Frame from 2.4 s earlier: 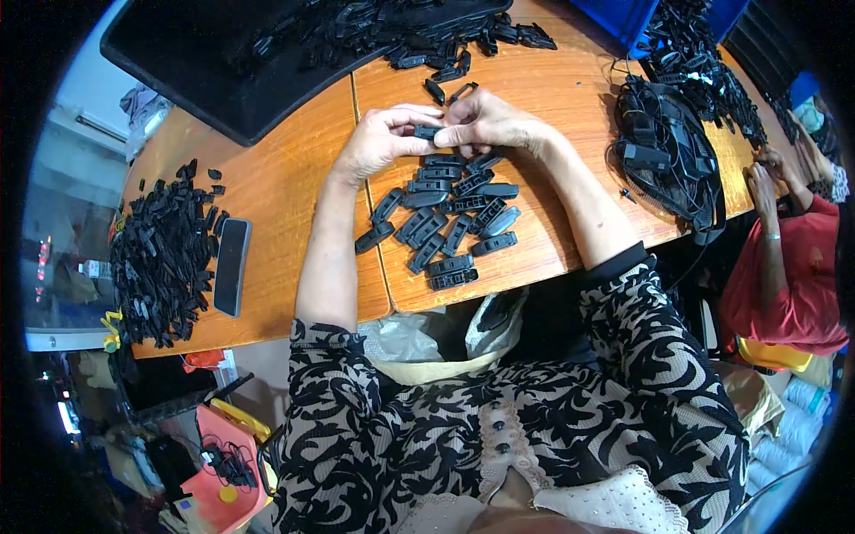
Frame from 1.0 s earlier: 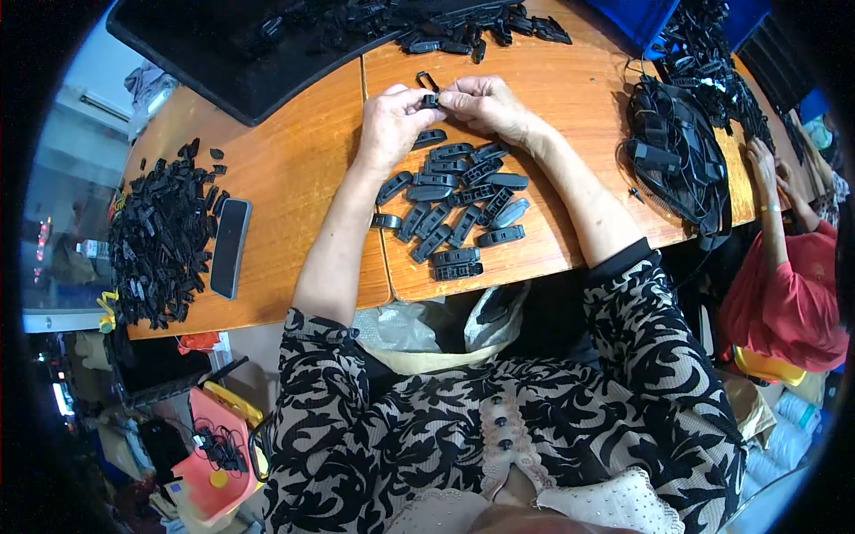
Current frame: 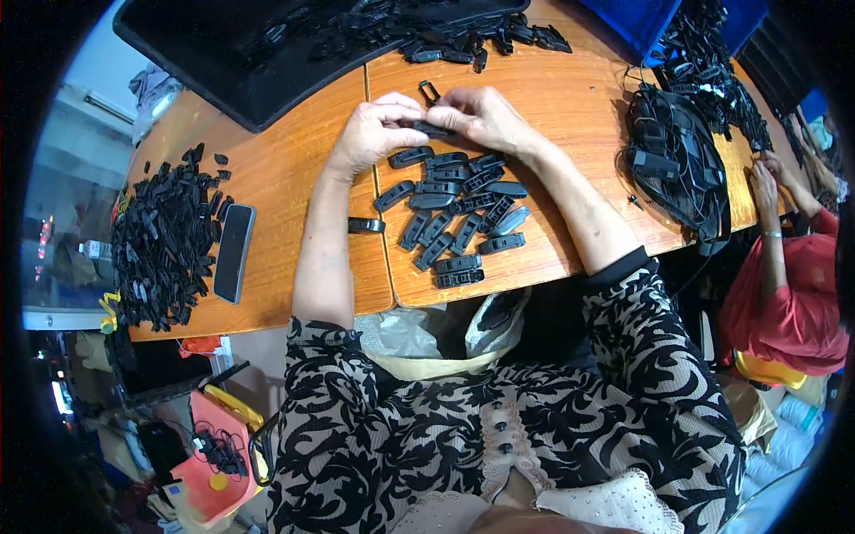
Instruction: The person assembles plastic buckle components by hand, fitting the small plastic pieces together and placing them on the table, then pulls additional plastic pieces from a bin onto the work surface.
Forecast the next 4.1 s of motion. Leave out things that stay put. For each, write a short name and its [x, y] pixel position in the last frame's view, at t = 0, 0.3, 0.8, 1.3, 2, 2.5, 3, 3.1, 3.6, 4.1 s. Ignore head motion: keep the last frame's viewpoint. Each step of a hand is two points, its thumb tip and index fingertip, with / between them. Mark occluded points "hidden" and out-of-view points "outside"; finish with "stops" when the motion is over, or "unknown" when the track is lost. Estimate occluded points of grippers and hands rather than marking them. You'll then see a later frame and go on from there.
black plastic buckle: [425, 56] [425, 56] [436, 84] [443, 100] [443, 111] [439, 117] [434, 114] [445, 120] hidden hidden
bunch of assembled black buckles: [454, 214] [454, 214] [454, 214] [454, 214] [454, 214] [454, 214] [454, 214] [454, 214] [452, 212] [442, 259]
left hand: [421, 137]/[427, 116] [422, 91]/[424, 75] [424, 89]/[430, 76] [445, 114]/[447, 96] [453, 130]/[451, 111] [455, 134]/[456, 113] [450, 129]/[448, 108] [446, 133]/[443, 113] [436, 114]/[439, 113] [433, 123]/[430, 138]
right hand: [433, 118]/[442, 116] [443, 113]/[450, 97] [452, 101]/[456, 94] [448, 103]/[455, 106] [446, 99]/[453, 118] [446, 112]/[460, 126] [441, 111]/[461, 128] [445, 107]/[457, 127] [468, 93]/[465, 116] [468, 134]/[470, 156]

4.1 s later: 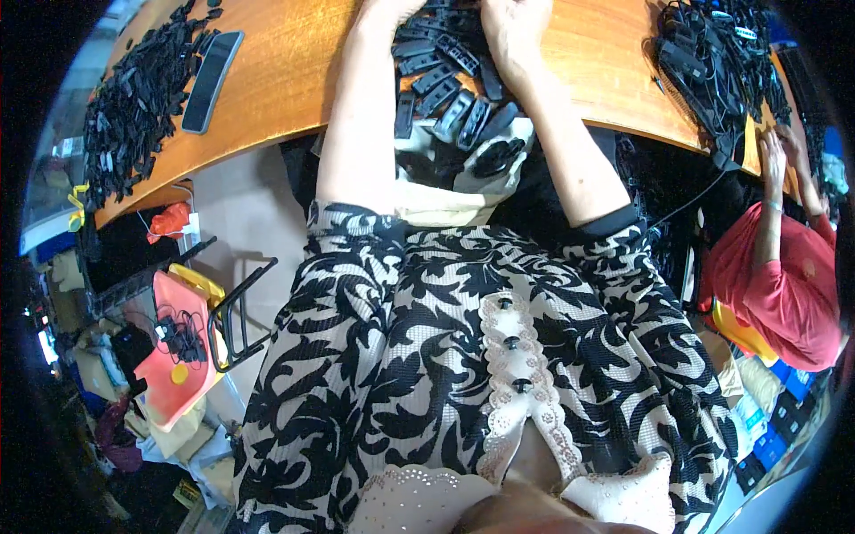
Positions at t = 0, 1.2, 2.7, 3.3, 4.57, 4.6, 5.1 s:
black plastic buckle: hidden outside outside outside [447, 7] stops
left hand: outside outside outside outside outside outside [395, 238]/[383, 209]
right hand: outside [448, 22]/[445, 22] outside outside outside/[475, 2] outside outside

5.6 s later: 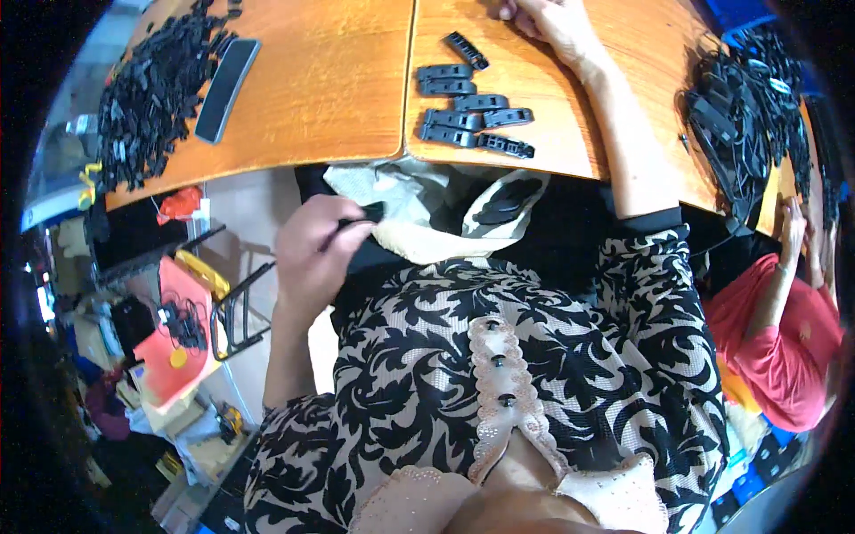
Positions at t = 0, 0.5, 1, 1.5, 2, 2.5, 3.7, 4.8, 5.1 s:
black plastic buckle: hidden hidden hidden hidden hidden outside outside [462, 2] [450, 3]
left hand: [362, 229]/[356, 215] outside outside outside outside [449, 8]/outside [467, 23]/outside [473, 22]/[483, 6] [484, 22]/[497, 7]
right hand: outside/[500, 5] outside outside outside [524, 5]/outside [536, 0]/outside outside/[492, 13] [480, 3]/[495, 22] [487, 2]/[491, 22]

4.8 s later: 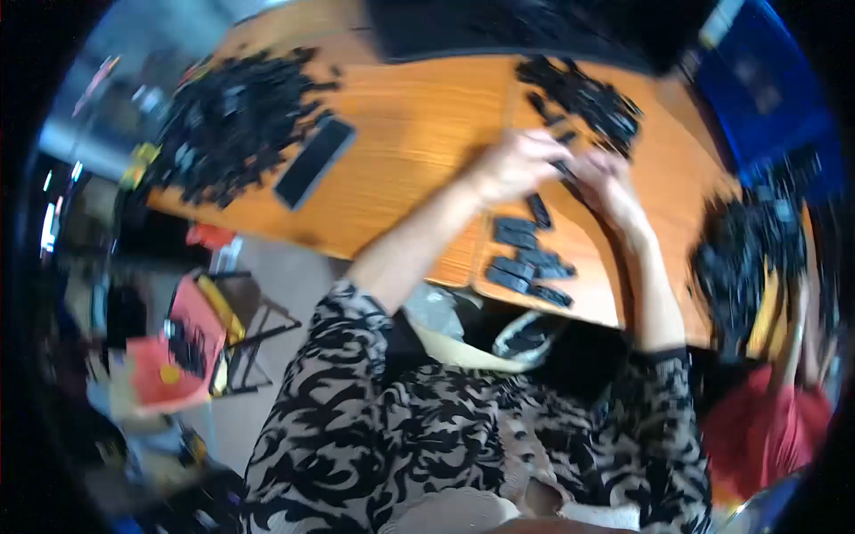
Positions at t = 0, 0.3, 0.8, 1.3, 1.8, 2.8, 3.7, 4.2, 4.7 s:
black plastic buckle: [564, 171] [562, 169] [558, 213] stops
black plastic buckle: hidden hidden [565, 139] [554, 152] [550, 152] [544, 159] [569, 215] stops
black plastic buckle: hidden hidden [556, 121] [556, 121] [556, 121] [556, 121] [555, 143] [556, 150] [560, 155]
left hand: [552, 171]/[562, 157] [563, 175]/[574, 162] [536, 131]/[548, 108] [548, 160]/[554, 146] [539, 153]/[559, 143] [537, 157]/[550, 151] [547, 154]/[558, 134] [538, 154]/[543, 139] [559, 176]/[561, 154]
right hand: [563, 157]/[570, 176] [569, 159]/[566, 174] [544, 187]/[555, 190] [583, 166]/[597, 159] [574, 165]/[582, 155] [551, 155]/[557, 167] [585, 150]/[592, 153] [582, 164]/[592, 148] [574, 148]/[571, 153]

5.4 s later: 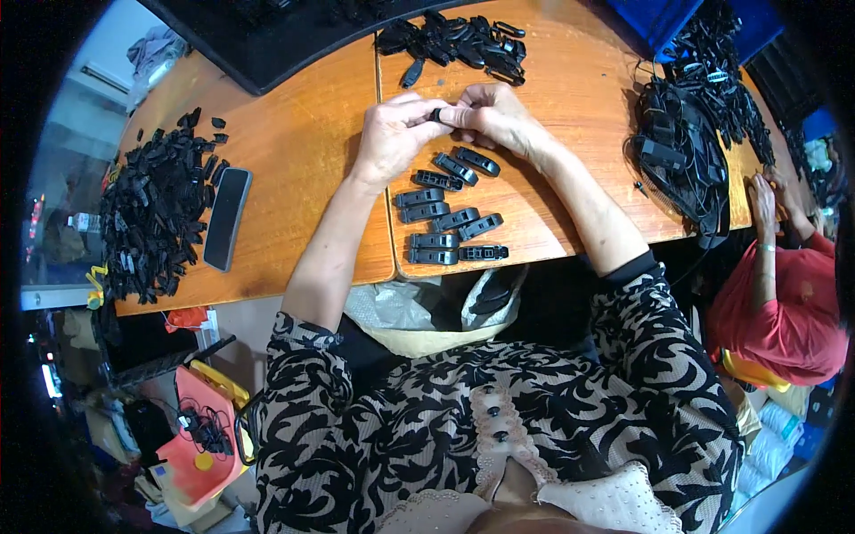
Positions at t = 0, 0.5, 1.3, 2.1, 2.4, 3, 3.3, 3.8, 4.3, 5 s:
black plastic buckle: [438, 116] [458, 124] [473, 136] [473, 136] [473, 136] [473, 136] [473, 136] [473, 136] hidden hidden
black plastic buckle: [413, 72] [407, 81] [400, 93] [416, 94] [424, 95] [433, 102] [437, 104] [439, 105] [442, 139] [442, 139]
left hand: [446, 131]/[452, 106] [422, 96]/[415, 61] [413, 96]/[407, 77] [419, 105]/[413, 88] [428, 106]/[423, 89] [434, 117]/[435, 97] [434, 120]/[437, 98] [441, 123]/[442, 99] [399, 50]/[399, 26] [420, 88]/[405, 67]
right hand: [438, 112]/[457, 123] [433, 140]/[462, 138] [490, 72]/[515, 92] [503, 86]/[502, 73] [462, 101]/[472, 89] [443, 97]/[441, 109] [438, 105]/[448, 116] [431, 104]/[449, 121] [486, 78]/[506, 69] [469, 74]/[474, 68]

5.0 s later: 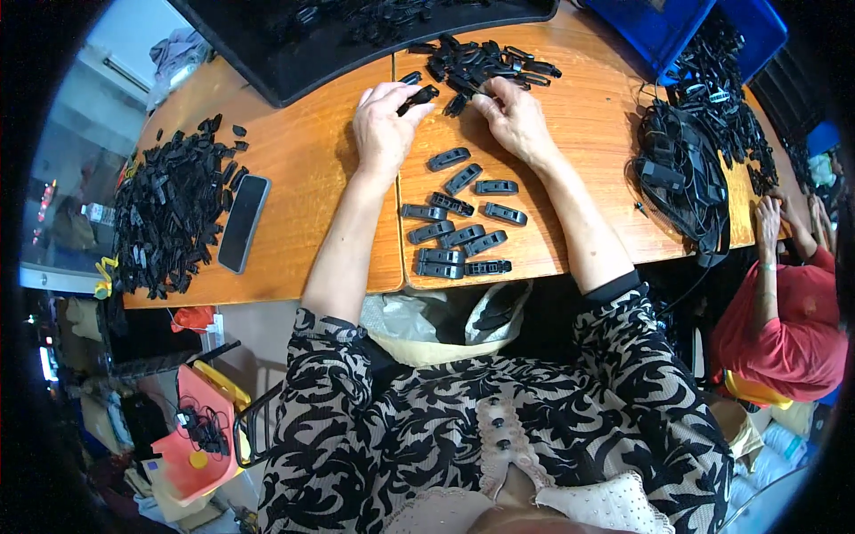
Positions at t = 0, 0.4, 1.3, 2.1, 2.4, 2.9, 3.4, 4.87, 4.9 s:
black plastic buckle: [419, 97] [451, 120] [464, 117] [454, 123] [457, 116] [472, 140] stops
black plastic buckle: hidden hidden hidden [457, 98] [457, 98] [458, 98] [448, 105] [500, 153] [500, 153]
left hand: [432, 109]/[418, 89] [464, 135]/[443, 126] [464, 132]/[458, 114] [461, 135]/[463, 116] [457, 130]/[461, 109] [456, 113]/[455, 88] [456, 116]/[449, 100] [383, 81]/[369, 70] [379, 81]/[362, 71]
right hand: [478, 97]/[483, 91] [463, 105]/[463, 109] [473, 100]/[463, 89] [463, 119]/[474, 130] [453, 114]/[464, 123] [459, 121]/[476, 123] [497, 89]/[517, 87] [463, 105]/[476, 111] [471, 90]/[478, 96]

